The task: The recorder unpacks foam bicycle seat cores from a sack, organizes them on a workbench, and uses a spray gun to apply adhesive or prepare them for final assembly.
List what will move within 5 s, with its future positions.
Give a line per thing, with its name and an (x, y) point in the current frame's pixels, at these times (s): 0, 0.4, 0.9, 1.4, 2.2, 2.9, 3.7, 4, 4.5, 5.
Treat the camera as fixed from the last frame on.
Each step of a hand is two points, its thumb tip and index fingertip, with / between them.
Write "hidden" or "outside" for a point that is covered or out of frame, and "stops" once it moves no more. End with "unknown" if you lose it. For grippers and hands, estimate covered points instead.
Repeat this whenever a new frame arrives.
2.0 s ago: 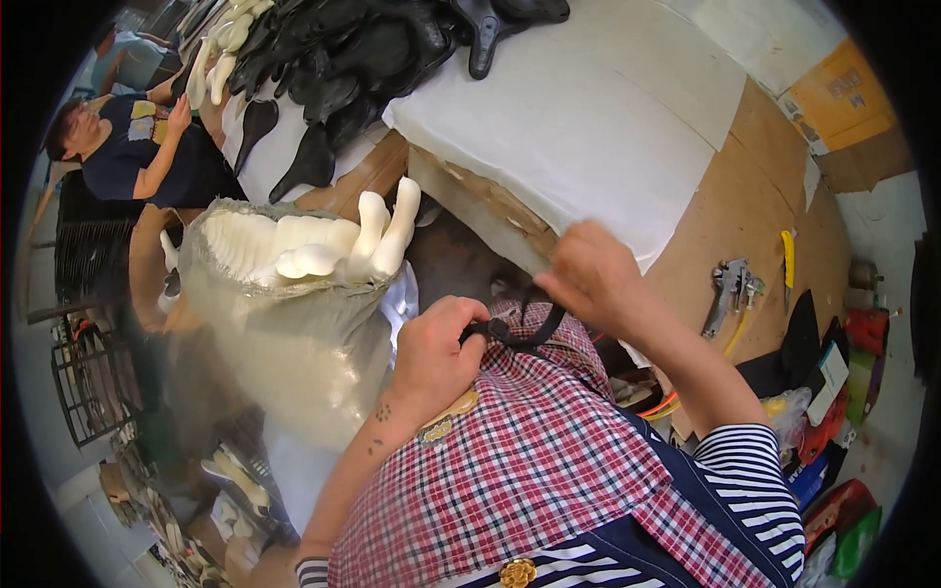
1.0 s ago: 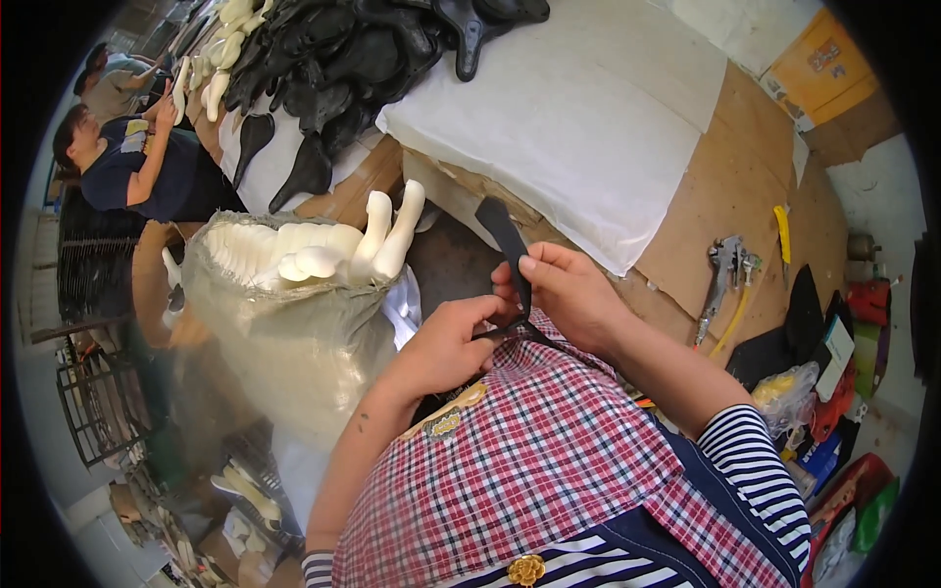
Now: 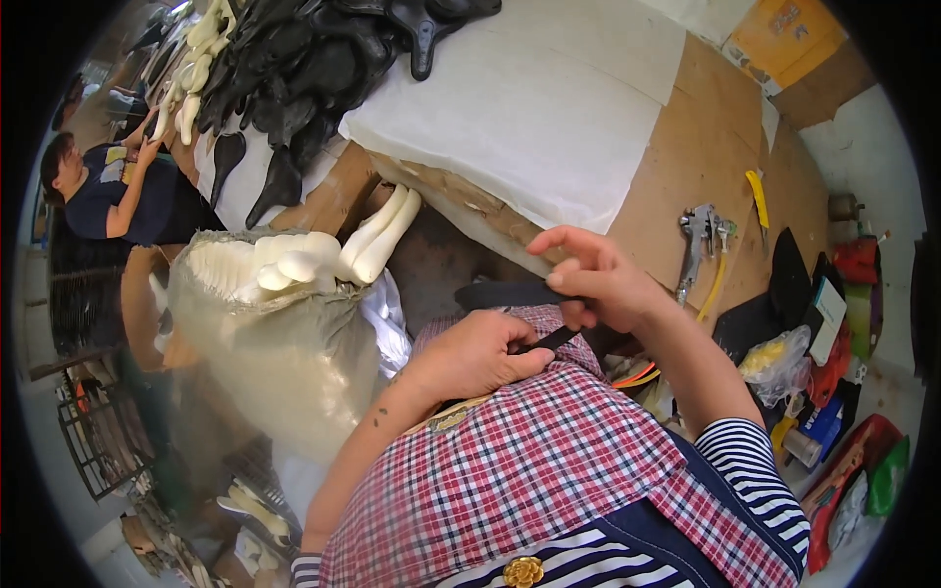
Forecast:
woven sack of foam cores: (276, 338) (276, 338) (276, 338) (276, 338) (276, 338) (276, 338) (276, 338) (276, 338) (276, 338) (251, 300)
cream foam saddle core: (368, 235) (368, 235) (368, 235) (368, 235) (413, 247) (311, 134) outside outside outside outside
cream foam saddle core: (387, 240) (387, 240) (387, 240) (387, 240) (426, 261) (339, 132) outside outside stops
left hand: (549, 361)/(532, 361) (534, 400)/(530, 387) (435, 514)/(436, 508) (439, 375)/(432, 370) (443, 321)/(438, 315) (429, 328)/(387, 302) outside outside (258, 167)/(254, 163) (234, 342)/(212, 335)
right hand: (557, 282)/(540, 258) (591, 301)/(571, 279) (528, 278)/(521, 268) (492, 314)/(491, 308) (465, 319)/(472, 316) (420, 272)/(426, 267) (738, 212)/(742, 210) (741, 207)/(745, 204) (473, 96)/(467, 93) (356, 274)/(344, 232)

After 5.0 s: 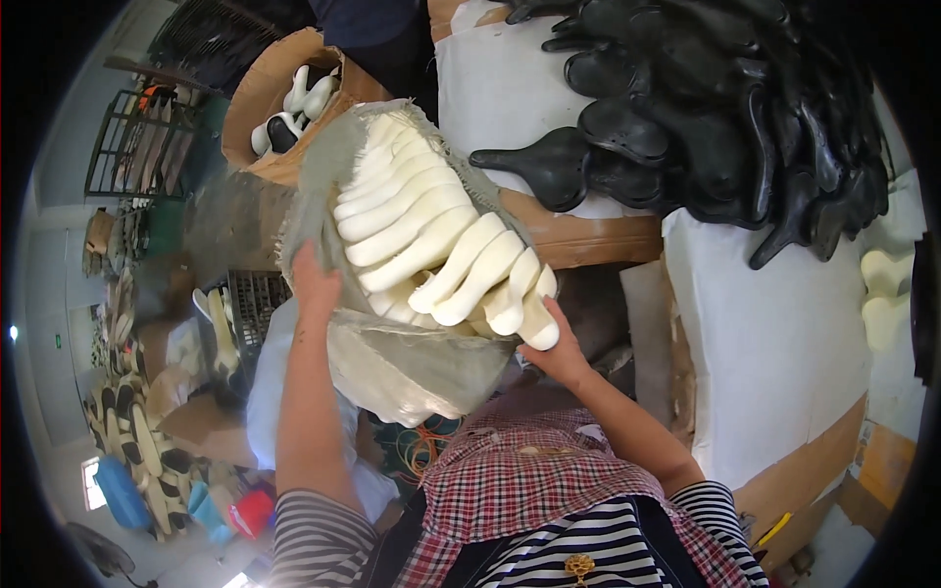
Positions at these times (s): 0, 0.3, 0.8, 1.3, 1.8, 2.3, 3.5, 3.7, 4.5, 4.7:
woven sack of foam cores: (409, 294) (417, 278) (417, 278) (417, 278) (417, 278) (417, 278) (392, 266) (382, 258) (349, 262) (348, 274)
stack of foam saddle cores: (441, 250) (445, 239) (459, 234) (814, 303) (852, 374) (836, 354) stops
left hand: (338, 272)/(317, 241) (360, 259)/(354, 210) (423, 242)/(397, 209) (809, 255)/(767, 216) (848, 361)/(837, 300) (822, 325)/(815, 299) (310, 146)/(306, 149) (318, 139)/(305, 130) (234, 200)/(232, 193) (231, 200)/(229, 193)
right hand: (527, 349)/(552, 297) (502, 341)/(537, 294) (507, 318)/(546, 282) (864, 300)/(876, 274) (877, 390)/(873, 373) (870, 418)/(874, 412) (381, 186)/(380, 154) (370, 171)/(364, 148) (428, 121)/(430, 113) (304, 195)/(280, 189)

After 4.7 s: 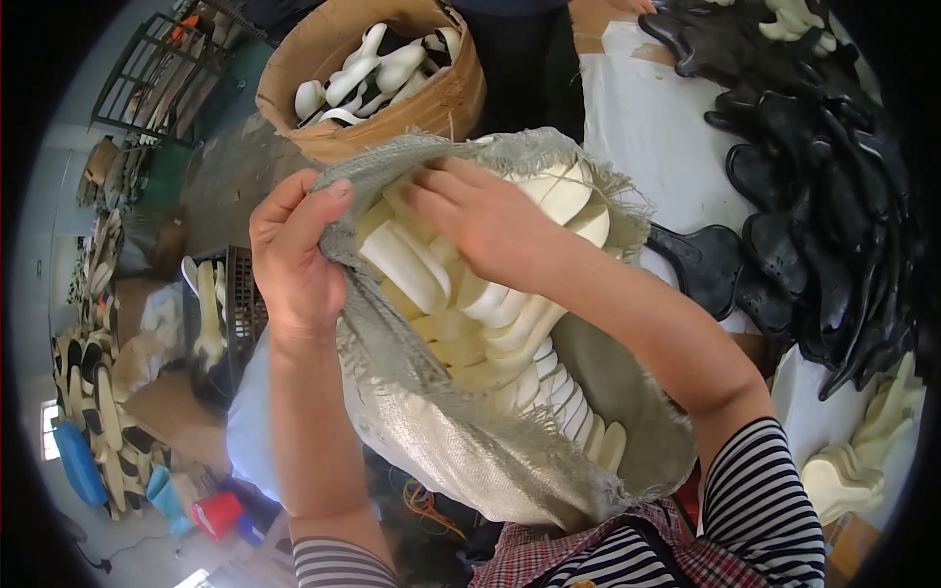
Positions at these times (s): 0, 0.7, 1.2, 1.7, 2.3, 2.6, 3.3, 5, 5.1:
woven sack of foam cores: (493, 360) (428, 376) (550, 363) (745, 489) stops
cream foam saddle core: hidden hidden (564, 191) (600, 180) (606, 128) (866, 252) hidden (749, 560) (749, 560)
cream foam saddle core: hidden hidden (563, 261) (563, 261) (569, 218) (729, 328) (817, 455) stops
left hand: (325, 192)/(322, 176) (310, 139)/(311, 150) (474, 212)/(522, 177) (548, 165)/(605, 166) (537, 160)/(575, 155) (753, 275)/(790, 265) (846, 543)/(858, 525) (740, 512)/(748, 504) (746, 496)/(753, 490)
right hand: (449, 218)/(412, 193) (495, 210)/(466, 200) (617, 241)/(582, 217) (643, 299)/(652, 259) (624, 230)/(626, 213) (842, 393)/(874, 368) (809, 570)/(830, 563) outside outside

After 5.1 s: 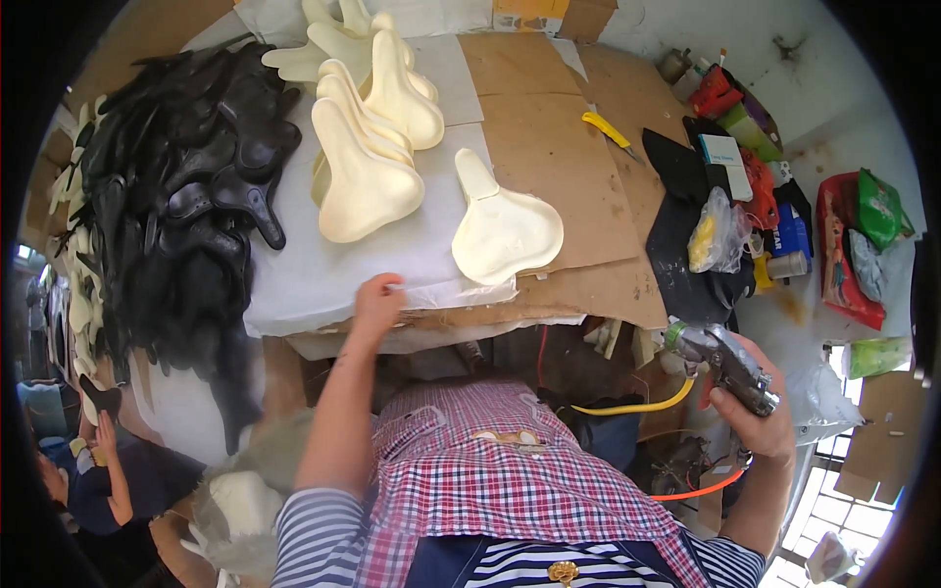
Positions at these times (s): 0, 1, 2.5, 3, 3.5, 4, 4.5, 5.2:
metal spray gun: (725, 362) (758, 344) (622, 209) (573, 234) (547, 318) (545, 261) (456, 204) (416, 244)
cream foam saddle core: (362, 184) (362, 184) (362, 184) (371, 185) (349, 184) (317, 163) (399, 193) hidden
left hand: (399, 294)/(398, 279) (448, 268)/(434, 254) (219, 326)/(215, 328) (343, 228)/(325, 199) (309, 229)/(300, 204) (286, 205)/(287, 190) (330, 212)/(329, 190) (326, 160)/(321, 141)
right hand: (714, 391)/(719, 326) (756, 392)/(754, 318) (622, 232)/(636, 195) (591, 285)/(569, 225) (556, 368)/(565, 286) (552, 312)/(555, 241) (491, 249)/(505, 202) (415, 299)/(459, 234)

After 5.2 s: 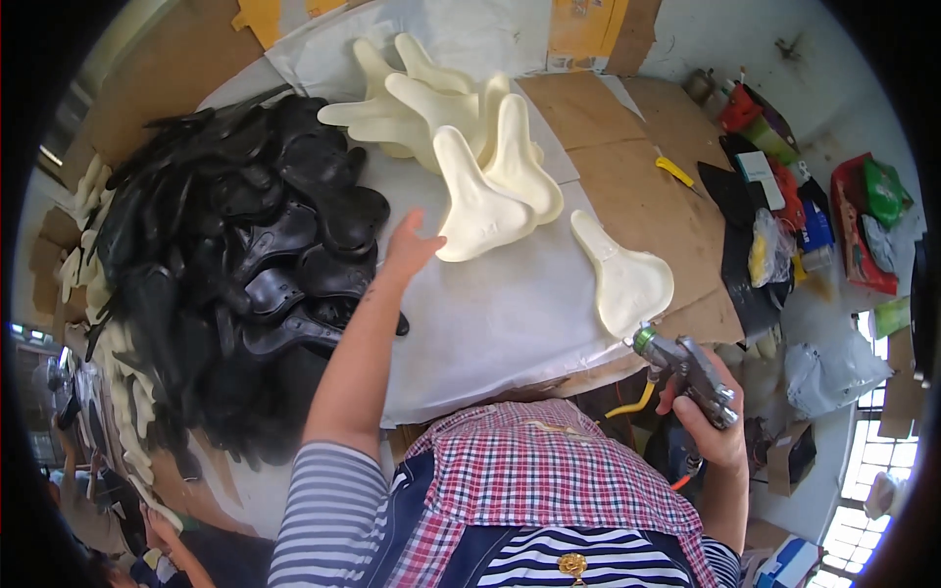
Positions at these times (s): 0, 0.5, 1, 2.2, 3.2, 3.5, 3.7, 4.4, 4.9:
metal spray gun: (688, 372) (716, 348) (754, 334) (702, 205) (621, 106) (543, 56) (557, 76) (556, 72) (609, 73)
cream foam saddle core: (478, 206) (423, 181) hidden hidden hidden hidden hidden hidden hidden
cream foam saddle core: (438, 109) (438, 109) (438, 109) (438, 109) (418, 131) (279, 153) (254, 159) hidden hidden
cream foam saddle core: hidden hidden hidden (370, 95) (370, 95) (370, 95) (370, 95) (415, 114) (403, 120)
left hand: (438, 236)/(419, 211) (401, 209)/(394, 195) (504, 193)/(492, 179) (369, 119)/(372, 116) (427, 159)/(424, 162) (300, 190)/(297, 188) (279, 190)/(275, 187) (409, 152)/(404, 148) (388, 158)/(383, 154)
right hand: (680, 406)/(685, 346) (703, 382)/(707, 331) (742, 371)/(744, 319) (700, 254)/(693, 213) (633, 153)/(621, 110) (572, 114)/(564, 77) (580, 127)/(571, 88) (567, 112)/(557, 74) (609, 103)/(608, 71)

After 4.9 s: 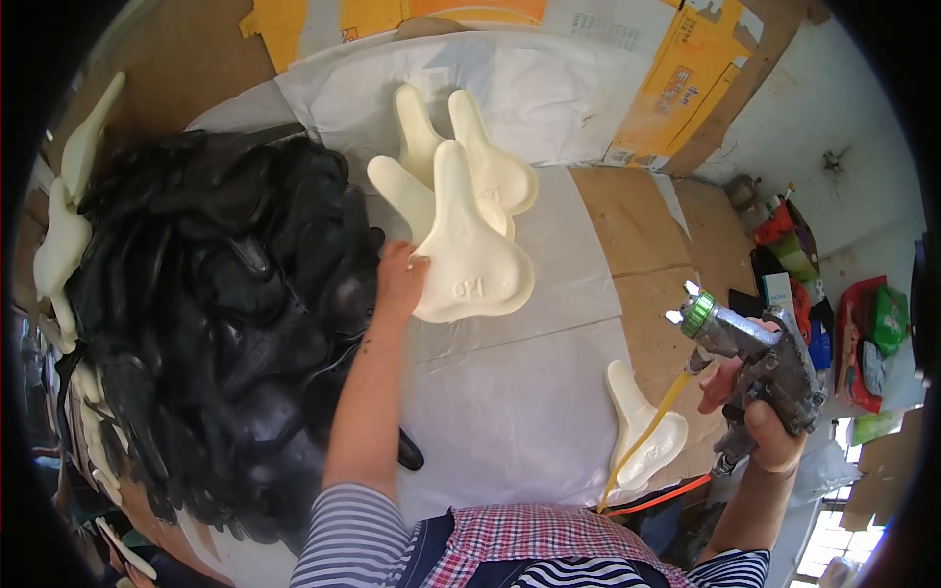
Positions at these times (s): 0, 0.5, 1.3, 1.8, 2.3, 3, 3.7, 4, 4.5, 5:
metal spray gun: (762, 357) (784, 349) (702, 319) (661, 379) (713, 438) (702, 418) (712, 426) stops
black plastic saddle shell: (382, 399) (382, 399) (382, 399) (382, 399) (382, 399) (382, 399) (371, 368) (511, 511) (669, 422) (641, 428)
cream foam saddle core: (418, 137) (418, 137) (418, 137) (459, 141) hidden hidden hidden hidden hidden hidden
cream foam saddle core: (494, 165) (494, 165) (355, 118) (484, 219) hidden hidden hidden hidden hidden hidden
left hand: (424, 260)/(417, 250) (368, 168)/(359, 158) (309, 155)/(305, 148) (423, 197)/(425, 185) (126, 221)/(141, 194) (550, 462)/(543, 451) (399, 555)/(391, 548) (475, 537)/(489, 512) (637, 442)/(633, 428) (602, 447)/(596, 436)
right hand: (751, 417)/(751, 322) (767, 397)/(781, 323) (687, 366)/(694, 299) (640, 414)/(648, 367) (690, 459)/(703, 409) (696, 417)/(708, 387) (412, 412)/(399, 383) (575, 497)/(544, 496) (698, 416)/(694, 397) (671, 408)/(672, 400)

